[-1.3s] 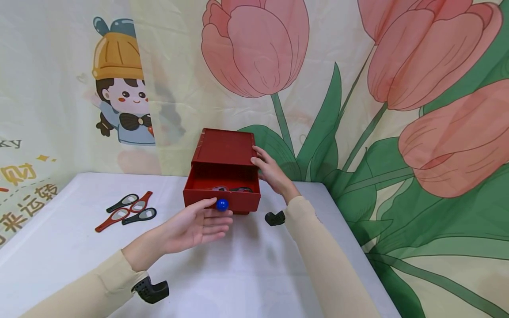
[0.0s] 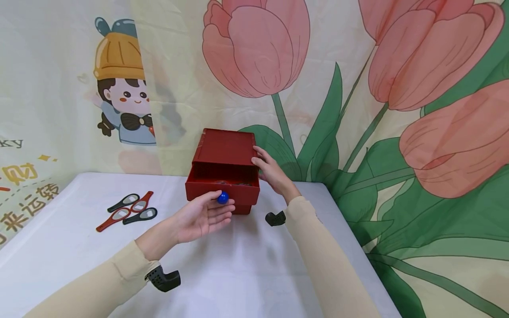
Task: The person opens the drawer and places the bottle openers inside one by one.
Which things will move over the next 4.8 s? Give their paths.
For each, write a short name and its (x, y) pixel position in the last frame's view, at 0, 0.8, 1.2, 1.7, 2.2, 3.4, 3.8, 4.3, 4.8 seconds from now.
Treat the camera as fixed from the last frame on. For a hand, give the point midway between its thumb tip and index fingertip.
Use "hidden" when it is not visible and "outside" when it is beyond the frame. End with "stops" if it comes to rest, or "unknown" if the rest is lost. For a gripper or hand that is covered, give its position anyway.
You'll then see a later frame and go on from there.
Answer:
red top drawer with blue knob: (223, 189) (224, 181) (224, 178) (225, 176) stops
left hand: (224, 196) (226, 185) (227, 182) (227, 179) (227, 177) (226, 174) (226, 175) (226, 185) (221, 193)

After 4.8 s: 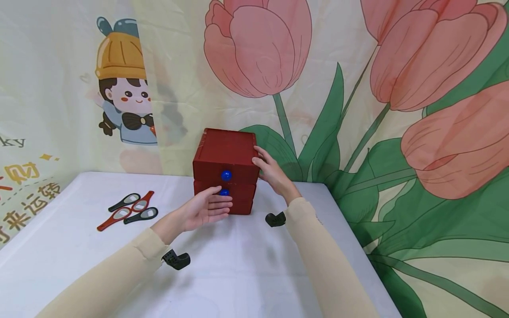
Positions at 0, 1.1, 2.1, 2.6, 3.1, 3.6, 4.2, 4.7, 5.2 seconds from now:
red middle drawer with blue knob: (225, 191) (225, 191) (225, 194) (224, 197) (224, 201) (223, 204) (223, 207) (223, 209) (223, 212)
left hand: (222, 193) (224, 193) (225, 196) (224, 200) (224, 205) (224, 210) (223, 215) (223, 218) (223, 223)

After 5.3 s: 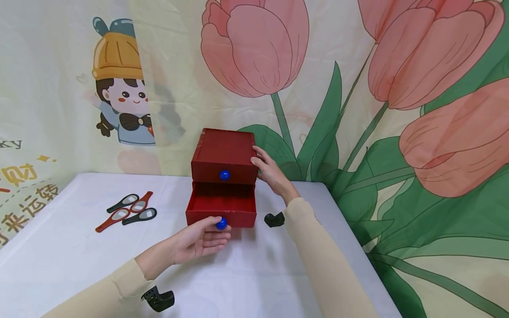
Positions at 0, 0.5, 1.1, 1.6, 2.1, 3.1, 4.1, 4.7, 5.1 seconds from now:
left hand: (221, 222) (222, 224) (221, 225) (209, 230) (188, 234) (155, 215) (144, 219) (145, 221) (147, 222)

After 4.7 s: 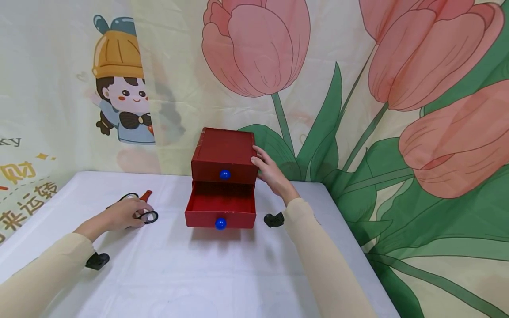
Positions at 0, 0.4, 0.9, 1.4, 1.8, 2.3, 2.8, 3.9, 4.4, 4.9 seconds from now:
black bottle opener: (146, 217) (148, 220) (156, 211) (168, 201) (179, 194) (197, 192) (214, 195) (235, 206) stops
left hand: (144, 220) (147, 221) (156, 213) (169, 203) (181, 197) (197, 194) (215, 198) (236, 206) (237, 208) (225, 202)

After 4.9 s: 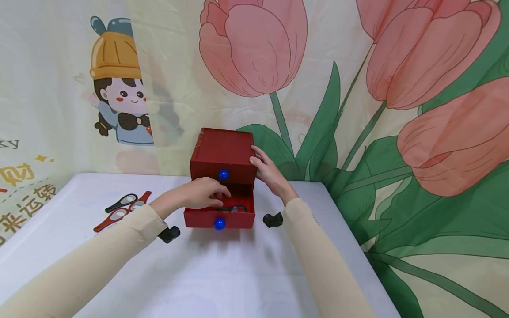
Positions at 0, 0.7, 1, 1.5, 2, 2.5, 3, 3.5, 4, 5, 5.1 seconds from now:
red bottle opener: (112, 218) (112, 218) (112, 218) (112, 218) (112, 218) (112, 218) (113, 217) (114, 217) (114, 218) (122, 206) (126, 204)
left hand: (224, 203) (180, 191) (158, 194) (132, 201) (117, 208) (114, 214) (115, 216) (115, 217) (114, 217) (125, 205) (130, 204)

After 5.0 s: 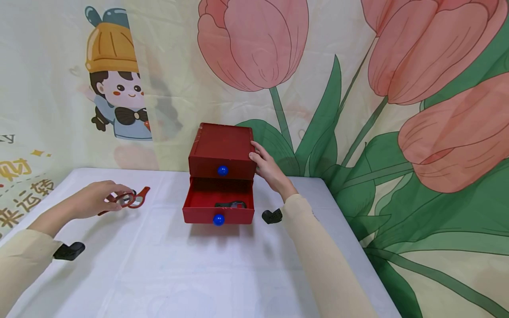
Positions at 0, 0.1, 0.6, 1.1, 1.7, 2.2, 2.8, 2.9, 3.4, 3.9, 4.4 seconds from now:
red bottle opener: (119, 203) (124, 201) (151, 193) (179, 191) (195, 192) (203, 193) (208, 197) (209, 197) (210, 203) stops
left hand: (124, 202) (128, 200) (154, 194) (182, 191) (198, 193) (205, 195) (212, 198) (212, 199) (212, 204) (213, 207) (210, 199)

